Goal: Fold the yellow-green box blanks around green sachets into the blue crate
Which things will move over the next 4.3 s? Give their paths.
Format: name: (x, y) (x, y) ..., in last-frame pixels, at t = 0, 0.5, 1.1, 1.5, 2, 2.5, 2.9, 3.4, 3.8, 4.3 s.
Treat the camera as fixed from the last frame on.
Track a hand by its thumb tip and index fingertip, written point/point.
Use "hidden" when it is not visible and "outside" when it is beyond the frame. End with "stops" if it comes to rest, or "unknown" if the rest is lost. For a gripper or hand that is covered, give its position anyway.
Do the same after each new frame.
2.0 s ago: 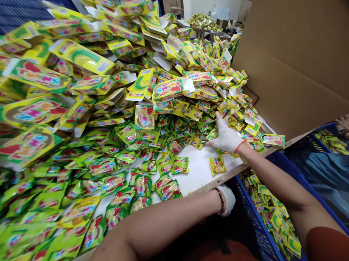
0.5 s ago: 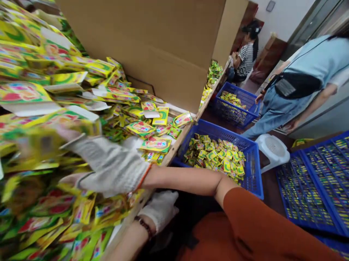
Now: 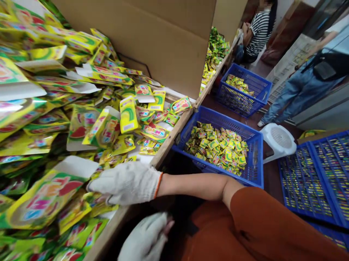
yellow-green watermelon box: (48, 194) (48, 194) (48, 194) (48, 194) (48, 194) (48, 194) (48, 194) (88, 190) (89, 220) (92, 223)
bunch of yellow and green sachets: hidden hidden (103, 221) (109, 205) (112, 202) outside (79, 232) (118, 157) (102, 190) (95, 204)
left hand: (164, 226)/(171, 221) (79, 250)/(69, 245) (95, 231)/(108, 235) outside outside outside (65, 245)/(70, 247) (94, 204)/(72, 193) (100, 226)/(79, 210) (101, 227)/(76, 214)
right hand: (99, 194)/(92, 192) (103, 197)/(96, 188) (107, 222)/(96, 219) (106, 208)/(103, 206) (110, 211)/(111, 204) (69, 251)/(76, 247) (89, 226)/(71, 221) (106, 165)/(113, 157) (102, 197)/(110, 196) (113, 203)/(110, 214)

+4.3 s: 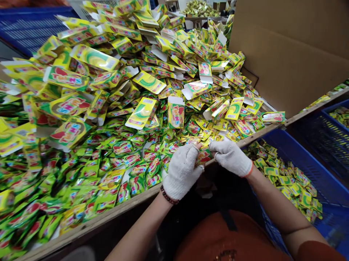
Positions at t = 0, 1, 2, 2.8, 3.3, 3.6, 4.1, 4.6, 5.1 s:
yellow-green watermelon box: (176, 113) (176, 113) (176, 113) (176, 113) (176, 113) (176, 113) (176, 113) (176, 114) (198, 140)
bunch of yellow and green sachets: hidden hidden hidden hidden hidden hidden (204, 139) (214, 135) (221, 126)
left hand: (198, 161)/(201, 144) (196, 155)/(193, 148) (191, 160)/(194, 140) (197, 160)/(206, 153) (191, 136)/(193, 139) (194, 128)/(193, 125) (200, 139)/(198, 146) (189, 122)/(180, 115) (195, 148)/(197, 127)
right hand: (213, 153)/(210, 157) (203, 146)/(202, 142) (209, 154)/(198, 151) (211, 157)/(200, 153) (231, 138)/(233, 144) (202, 136)/(207, 130) (205, 140)/(208, 137) (208, 139)/(208, 134) (217, 127)/(219, 122)

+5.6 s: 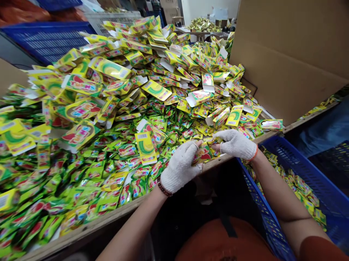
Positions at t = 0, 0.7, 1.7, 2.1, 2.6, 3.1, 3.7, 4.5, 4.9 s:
yellow-green watermelon box: (203, 153) (202, 151) (200, 152) (202, 158) (201, 159) (194, 155) (192, 153) stops
left hand: (199, 161)/(203, 142) (199, 159)/(201, 140) (197, 161)/(202, 143) (198, 166)/(205, 149) (201, 163)/(202, 145) (203, 160)/(202, 153) (193, 145)/(198, 146) (191, 155)/(185, 145) (193, 154)/(185, 143)
right hand: (212, 148)/(213, 148) (210, 143)/(210, 143) (213, 153)/(215, 157) (210, 160)/(210, 164) (203, 164)/(208, 164) (205, 160)/(210, 161) (202, 156)/(209, 161) (199, 151)/(199, 142) (195, 143)/(193, 138)

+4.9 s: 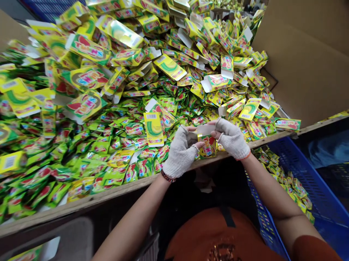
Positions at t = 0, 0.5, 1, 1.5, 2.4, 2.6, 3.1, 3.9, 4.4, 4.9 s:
yellow-green watermelon box: (207, 143) (209, 147) (254, 161) hidden hidden hidden hidden hidden hidden hidden
yellow-green watermelon box: (154, 129) (154, 129) (154, 129) (154, 129) (154, 129) (154, 129) (169, 122) (208, 124) (214, 129) (209, 134)
bunch of yellow and green sachets: hidden hidden hidden hidden (213, 134) (214, 133) (206, 141) (230, 131) (234, 128) (229, 131)
left hand: (205, 143)/(197, 130) (205, 149)/(204, 131) (201, 143)/(201, 130) (199, 119)/(197, 115) (208, 146)/(213, 143) (200, 142)/(201, 133) (169, 130)/(158, 116) (194, 130)/(206, 116) (205, 130)/(211, 126) (206, 140)/(208, 126)
right hand: (209, 132)/(206, 126) (215, 143)/(207, 142) (244, 142)/(251, 153) (202, 137)/(207, 134) (217, 127)/(212, 134) (213, 134)/(212, 129) (204, 140)/(203, 133) (228, 129)/(230, 125) (232, 133)/(232, 126) unknown

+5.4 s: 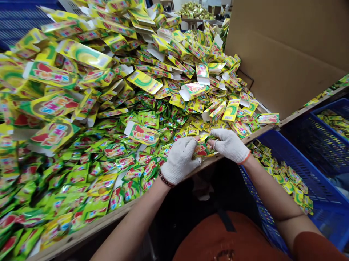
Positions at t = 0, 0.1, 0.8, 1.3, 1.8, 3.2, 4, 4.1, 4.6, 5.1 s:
yellow-green watermelon box: (200, 148) (199, 148) (198, 152) (195, 148) (191, 151) (194, 158) (198, 159) (198, 157) (289, 154) hidden
left hand: (197, 155)/(199, 138) (197, 154)/(199, 138) (198, 155)/(199, 139) (193, 147)/(191, 140) (188, 151)/(184, 146) (187, 158)/(194, 150) (191, 159)/(197, 150) (193, 158)/(196, 147) (177, 147)/(179, 134) (173, 141)/(180, 135)
right hand: (208, 142)/(212, 145) (208, 142)/(211, 144) (201, 159)/(196, 160) (200, 144)/(200, 138) (192, 141)/(190, 135) (204, 155)/(194, 152) (207, 158)/(195, 152) (207, 157)/(194, 150) (256, 131)/(240, 127) (197, 137)/(191, 133)

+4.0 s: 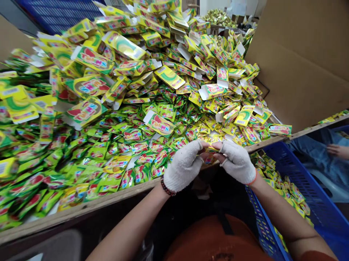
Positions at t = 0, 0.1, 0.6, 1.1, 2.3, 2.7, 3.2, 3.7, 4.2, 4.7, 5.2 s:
yellow-green watermelon box: (210, 154) (211, 153) (302, 165) hidden hidden hidden hidden hidden hidden hidden hidden
yellow-green watermelon box: (159, 124) (159, 124) (159, 124) (159, 124) (159, 124) (159, 124) (157, 124) (189, 135) (201, 145) stops
bunch of yellow and green sachets: hidden hidden hidden hidden (213, 134) (205, 140) (210, 142) (223, 135) (228, 131) (225, 137) (222, 142)
left hand: (203, 154)/(210, 146) (205, 154)/(209, 143) (191, 141)/(195, 129) (186, 135)/(193, 130) (199, 135)/(197, 136) (206, 144)/(206, 142) (167, 119)/(151, 121) (187, 145)/(183, 132) (196, 155)/(197, 141) (198, 156)/(200, 142) (200, 157)/(203, 140)
right hand: (218, 155)/(209, 147) (218, 154)/(209, 146) (269, 137)/(253, 132) (208, 135)/(203, 131) (217, 134)/(221, 139) (209, 141)/(209, 139) (208, 142)/(205, 138) (220, 133)/(220, 129) (225, 130)/(225, 129) (223, 134)/(223, 134) (219, 142)/(217, 138)

